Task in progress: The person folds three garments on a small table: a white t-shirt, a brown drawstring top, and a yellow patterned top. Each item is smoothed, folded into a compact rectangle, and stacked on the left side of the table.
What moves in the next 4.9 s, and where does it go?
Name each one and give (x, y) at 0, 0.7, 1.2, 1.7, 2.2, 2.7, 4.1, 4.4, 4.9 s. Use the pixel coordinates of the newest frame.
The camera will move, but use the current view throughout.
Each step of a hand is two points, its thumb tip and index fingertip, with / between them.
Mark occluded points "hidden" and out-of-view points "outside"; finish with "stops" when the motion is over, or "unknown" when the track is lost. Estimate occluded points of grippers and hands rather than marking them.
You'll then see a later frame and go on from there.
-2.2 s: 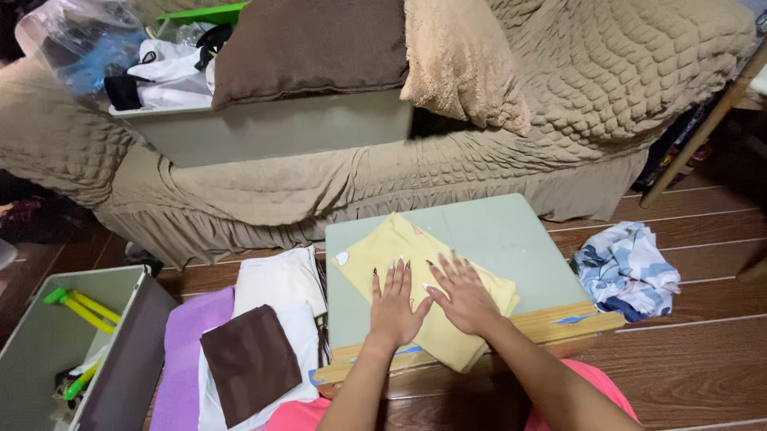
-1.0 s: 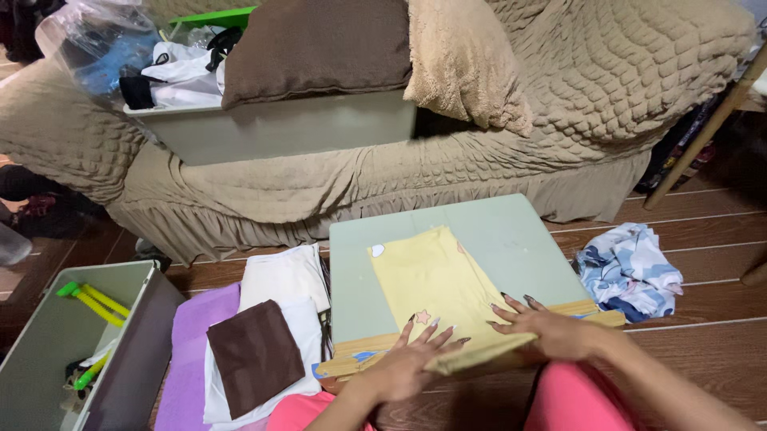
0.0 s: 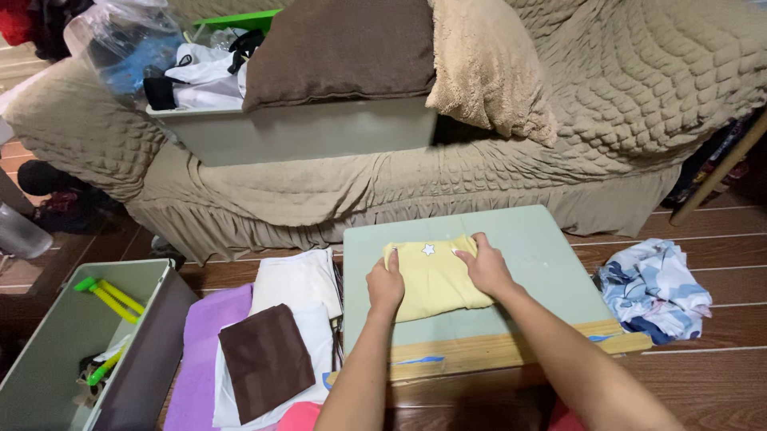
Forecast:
yellow patterned top: (436, 278) (433, 276) (435, 282) (433, 281) (437, 301) (440, 297) (429, 297) stops
left hand: (394, 253)/(391, 261) (416, 255)/(405, 233) (429, 272)/(419, 251) (427, 268)/(395, 251) (424, 285)/(391, 265) (434, 287)/(419, 262) (410, 290)/(386, 266) (406, 289)/(385, 264) (426, 291)/(411, 266)
right hand: (457, 252)/(474, 239) (438, 252)/(448, 231) (434, 275)/(429, 254) (433, 271)/(455, 244) (443, 291)/(462, 263) (440, 287)/(439, 265) (441, 297)/(462, 264) (458, 287)/(478, 260) (439, 300)/(449, 274)

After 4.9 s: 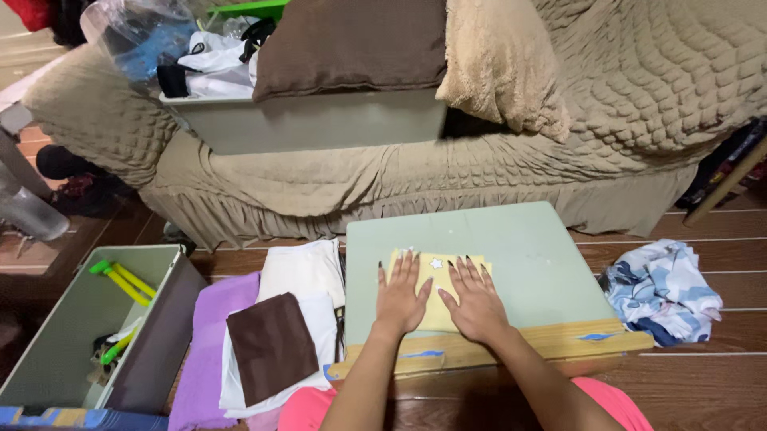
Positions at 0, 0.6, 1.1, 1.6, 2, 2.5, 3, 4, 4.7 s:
yellow patterned top: (437, 292) (439, 291) (438, 291) (440, 290) (442, 295) (432, 303) (429, 303) (428, 307) (434, 303)
left hand: (429, 284)/(415, 258) (404, 284)/(390, 259) (430, 286)/(417, 259) (415, 287)/(397, 262) (407, 275)/(386, 250) (438, 300)/(427, 272) (430, 289)/(417, 262) (448, 318)/(432, 287) (435, 313)/(407, 279)
right hand: (442, 293)/(453, 267) (473, 293)/(481, 263) (443, 294)/(445, 268) (466, 296)/(477, 271) (456, 318)/(477, 296) (444, 298)/(435, 272) (449, 315)/(461, 289) (436, 288)/(431, 267) (435, 285)/(455, 257)

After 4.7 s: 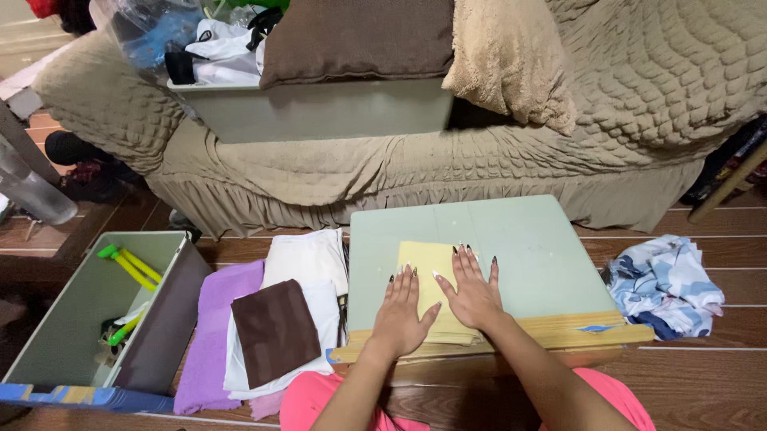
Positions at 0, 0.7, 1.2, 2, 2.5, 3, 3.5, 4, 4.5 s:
yellow patterned top: (437, 297) (444, 293) (399, 277) (313, 264) (306, 269) (298, 265) stops
left hand: (438, 307)/(411, 273) (420, 295)/(395, 270) (374, 279)/(357, 274) (278, 270)/(266, 260) (278, 282)/(260, 279) (302, 239)/(308, 233) (369, 240)/(393, 221) (390, 243)/(418, 220) (392, 243)/(421, 218)
right hand: (438, 279)/(458, 252) (461, 272)/(485, 251) (419, 253)/(428, 249) (334, 247)/(340, 236) (322, 275)/(332, 238) (372, 238)/(369, 234) (510, 234)/(479, 229) (596, 246)/(544, 232) (600, 242)/(541, 227)

